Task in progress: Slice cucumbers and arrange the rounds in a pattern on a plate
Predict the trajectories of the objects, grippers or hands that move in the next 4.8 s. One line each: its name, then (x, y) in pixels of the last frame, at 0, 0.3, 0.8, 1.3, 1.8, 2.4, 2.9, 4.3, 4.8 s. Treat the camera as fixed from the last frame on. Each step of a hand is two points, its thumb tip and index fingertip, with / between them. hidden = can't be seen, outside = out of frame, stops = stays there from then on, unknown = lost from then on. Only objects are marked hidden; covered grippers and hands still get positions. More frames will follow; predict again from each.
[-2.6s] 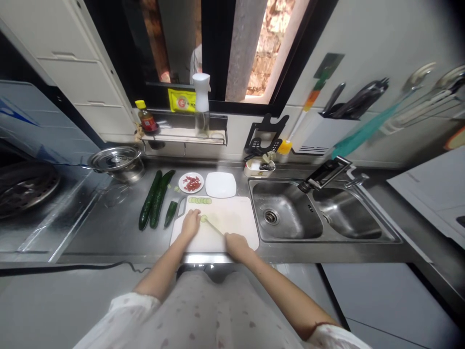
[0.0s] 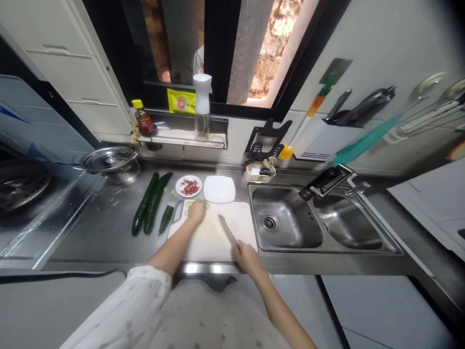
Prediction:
kitchen knife: (230, 235) (230, 234) (226, 234) (222, 240) (220, 241) (219, 240) (218, 238) stops
round cucumber slice: (207, 206) (207, 206) (205, 218) (205, 223) stops
left hand: (205, 206)/(206, 205) (204, 206)/(206, 205) (203, 218)/(203, 217) (200, 223)/(202, 219) stops
right hand: (237, 245)/(236, 247) (237, 246)/(236, 247) (232, 245)/(232, 247) (229, 249)/(228, 250) (229, 252)/(227, 251) (228, 251)/(226, 250) (227, 249)/(225, 247) (227, 246)/(223, 245) (226, 246)/(222, 245)

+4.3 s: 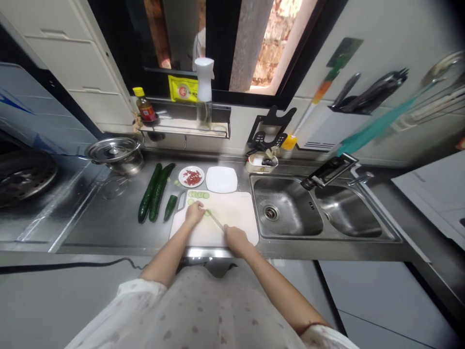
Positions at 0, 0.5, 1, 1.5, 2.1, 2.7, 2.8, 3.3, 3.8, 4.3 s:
kitchen knife: (219, 225) (219, 224) (219, 224) (219, 221) (223, 223) (230, 219) stops
round cucumber slice: (207, 212) (207, 212) (207, 212) (207, 212) (208, 212) (209, 212) (209, 211) (208, 212) (193, 204) (192, 203)
left hand: (203, 210)/(203, 207) (203, 210)/(203, 207) (203, 210)/(203, 207) (204, 210)/(203, 207) (203, 210)/(203, 207) (206, 213)/(206, 208) (206, 213)/(207, 209) (205, 211)/(206, 212) (190, 204)/(190, 204) (187, 203)/(188, 202)
right hand: (230, 233)/(226, 232) (229, 233)/(225, 232) (230, 233)/(226, 232) (230, 228)/(227, 228) (234, 231)/(231, 231) (235, 230)/(234, 231) stops

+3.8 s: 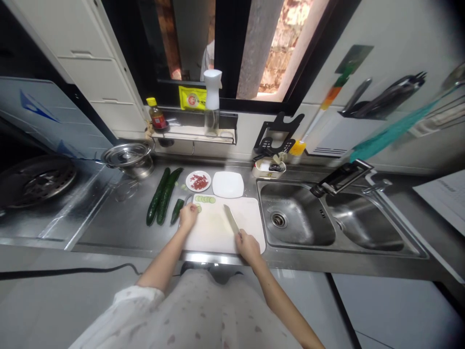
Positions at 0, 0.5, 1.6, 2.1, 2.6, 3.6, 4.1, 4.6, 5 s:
kitchen knife: (233, 223) (233, 223) (233, 224) (233, 223) (232, 224) (227, 233) (226, 235) (226, 234) (223, 230)
round cucumber slice: (212, 200) (212, 200) (212, 200) (211, 212) (211, 214) (211, 218) stops
left hand: (196, 209)/(196, 208) (193, 207)/(194, 206) (210, 201)/(212, 198) (209, 211)/(210, 207) unknown
right hand: (239, 234)/(238, 234) (239, 234)/(238, 234) (238, 234)/(239, 237) (238, 234)/(238, 236) (237, 234)/(238, 237) (235, 242)/(236, 244) (234, 244)/(234, 246) (235, 245)/(233, 245) (233, 241)/(230, 241)

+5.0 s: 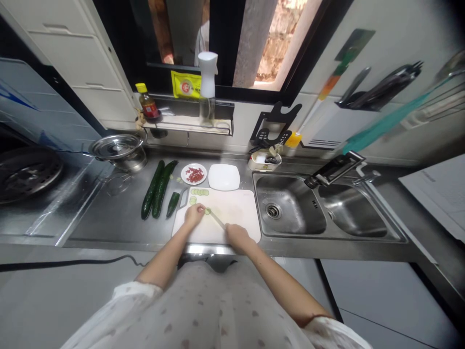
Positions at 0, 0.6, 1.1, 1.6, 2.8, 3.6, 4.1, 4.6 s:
kitchen knife: (220, 222) (220, 222) (220, 222) (219, 222) (220, 219) (228, 213) stops
right hand: (230, 232)/(227, 232) (230, 232)/(228, 232) (229, 231)/(226, 231) (229, 230)/(226, 231) (230, 226)/(228, 227) (235, 224)/(234, 223) stops

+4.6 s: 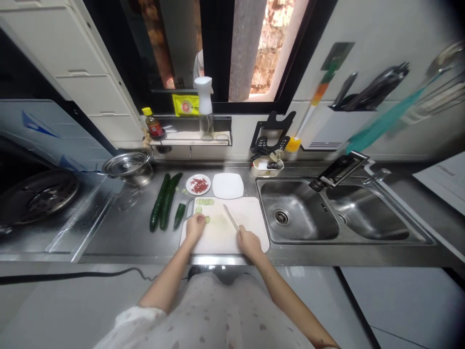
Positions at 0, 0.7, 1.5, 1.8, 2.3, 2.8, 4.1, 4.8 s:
kitchen knife: (233, 221) (232, 221) (232, 221) (232, 221) (232, 221) (231, 220) (230, 234) (227, 231)
round cucumber slice: (207, 219) (198, 213) hidden hidden hidden (197, 211) stops
round cucumber slice: (211, 202) (211, 202) (211, 202) (212, 201) (211, 203) (215, 219) stops
left hand: (205, 219)/(205, 218) (195, 214)/(196, 211) (206, 206)/(208, 201) (211, 202)/(211, 202) (209, 203)/(210, 202) (211, 219)/(213, 217) stops
right hand: (240, 233)/(240, 231) (240, 232)/(239, 231) (239, 232)/(239, 232) (240, 232)/(239, 232) (240, 231)/(239, 232) (239, 231)/(238, 232) (238, 243)/(237, 243) (236, 240)/(234, 239)

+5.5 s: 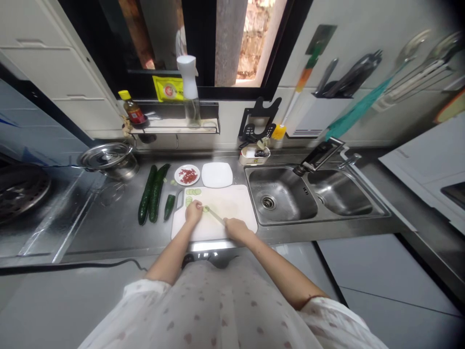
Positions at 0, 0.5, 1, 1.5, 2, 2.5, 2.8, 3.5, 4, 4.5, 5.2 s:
kitchen knife: (219, 218) (219, 217) (218, 216) (219, 215) (221, 216) (224, 221) (219, 213) (228, 213) stops
round cucumber slice: (206, 208) (206, 208) (206, 208) (206, 209) (206, 208) (206, 209) (206, 208) (208, 209) (196, 208) (191, 205) hidden
left hand: (200, 207)/(201, 205) (200, 207)/(201, 205) (201, 207)/(201, 205) (200, 207)/(201, 205) (200, 208)/(201, 205) (200, 208)/(202, 205) (201, 208)/(202, 205) (204, 209)/(204, 207) (194, 208)/(194, 207) (187, 206)/(189, 202) (197, 193)/(198, 190)
right hand: (229, 226)/(225, 225) (228, 225)/(225, 225) (227, 222)/(225, 223) (229, 221)/(226, 222) (231, 223)/(228, 224) (233, 229)/(232, 228) (225, 223)/(225, 223) (234, 223)/(233, 222) stops

